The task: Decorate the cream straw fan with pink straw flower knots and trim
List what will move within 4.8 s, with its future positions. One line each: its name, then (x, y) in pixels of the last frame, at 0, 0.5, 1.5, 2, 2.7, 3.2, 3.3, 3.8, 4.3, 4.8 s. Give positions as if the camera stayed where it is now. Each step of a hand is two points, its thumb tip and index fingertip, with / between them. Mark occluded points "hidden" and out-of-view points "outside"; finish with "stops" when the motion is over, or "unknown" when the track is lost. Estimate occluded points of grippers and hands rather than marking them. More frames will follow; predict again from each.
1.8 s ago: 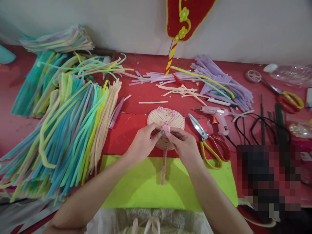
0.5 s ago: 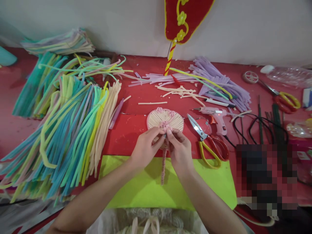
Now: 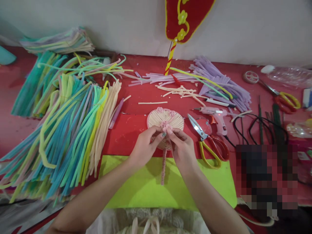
left hand: (164, 133)/(166, 136) (165, 137)/(165, 140) (150, 139)/(159, 132) (150, 140)/(157, 131) (151, 139)/(158, 131) (148, 136)/(155, 129) (148, 136)/(156, 129) (151, 140)/(158, 134) (149, 139)/(156, 134) (150, 140)/(159, 132)
right hand: (168, 130)/(167, 131) (168, 131)/(167, 134) (160, 133)/(160, 130) (162, 133)/(163, 135) (170, 140)/(162, 134) (168, 131)/(166, 131) (169, 131)/(167, 132) (163, 134)/(162, 135) (165, 131)/(164, 133) (163, 134)/(162, 136)

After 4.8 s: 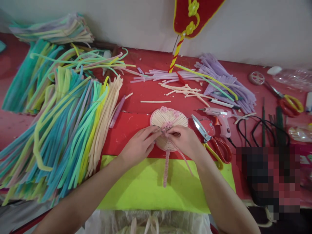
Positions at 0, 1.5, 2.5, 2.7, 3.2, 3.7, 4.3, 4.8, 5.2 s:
left hand: (153, 140)/(162, 133) (151, 140)/(160, 133) (156, 148)/(161, 136) (155, 150)/(161, 137) (156, 151)/(161, 137) (159, 138)/(161, 137) stops
right hand: (166, 135)/(165, 137) (172, 146)/(166, 136) (173, 147)/(167, 137) stops

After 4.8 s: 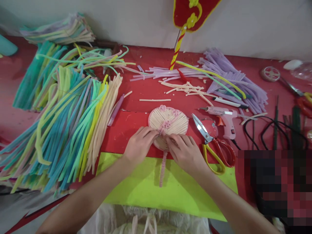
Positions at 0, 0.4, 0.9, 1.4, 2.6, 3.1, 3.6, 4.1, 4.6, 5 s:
left hand: (156, 136)/(159, 134) (157, 136)/(159, 136) (158, 137)/(159, 136) (158, 137)/(159, 137) (158, 137)/(160, 135) (157, 135)/(158, 133) (155, 135)/(158, 132) (159, 149)/(161, 135) (152, 144)/(160, 130) (154, 137)/(161, 130)

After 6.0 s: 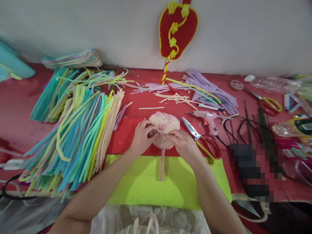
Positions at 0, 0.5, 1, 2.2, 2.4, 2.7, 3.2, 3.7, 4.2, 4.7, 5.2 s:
left hand: (157, 133)/(158, 131) (157, 133)/(157, 133) (157, 133)/(159, 131) (160, 137)/(162, 134) (158, 138)/(161, 135) (156, 139)/(161, 136) (156, 139)/(161, 136) (157, 136)/(159, 135) (158, 136)/(159, 134) (156, 138)/(161, 136) (156, 138)/(162, 136)
right hand: (176, 138)/(163, 136) (173, 135)/(164, 134) (173, 133)/(168, 131) (172, 134)/(166, 134) (172, 134)/(165, 134) (171, 133)/(166, 132) (172, 132)/(173, 133) (170, 136)/(172, 138) (175, 140)/(174, 141) (188, 144)/(176, 140) (183, 133)/(173, 131)

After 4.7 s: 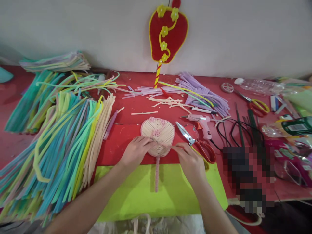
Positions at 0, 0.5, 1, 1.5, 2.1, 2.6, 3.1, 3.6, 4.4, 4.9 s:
right hand: (182, 152)/(171, 147) (177, 140)/(166, 138) (175, 138)/(167, 133) (172, 140)/(167, 136) (178, 149)/(174, 146) (168, 153)/(165, 155) (165, 152)/(166, 155) (161, 156)/(159, 149) (162, 157)/(157, 151) (163, 159)/(156, 157)

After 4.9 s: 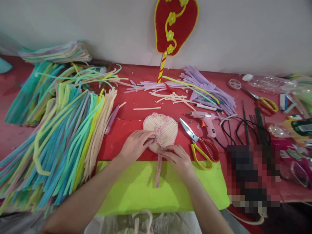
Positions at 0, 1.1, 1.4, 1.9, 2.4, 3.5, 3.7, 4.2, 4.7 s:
right hand: (166, 156)/(158, 153) (168, 157)/(162, 156) (169, 156)/(162, 154) (170, 160)/(161, 155) (165, 167)/(160, 155) (168, 169)/(158, 156) (168, 168)/(158, 156) (171, 168)/(159, 157) (162, 142)/(161, 141)

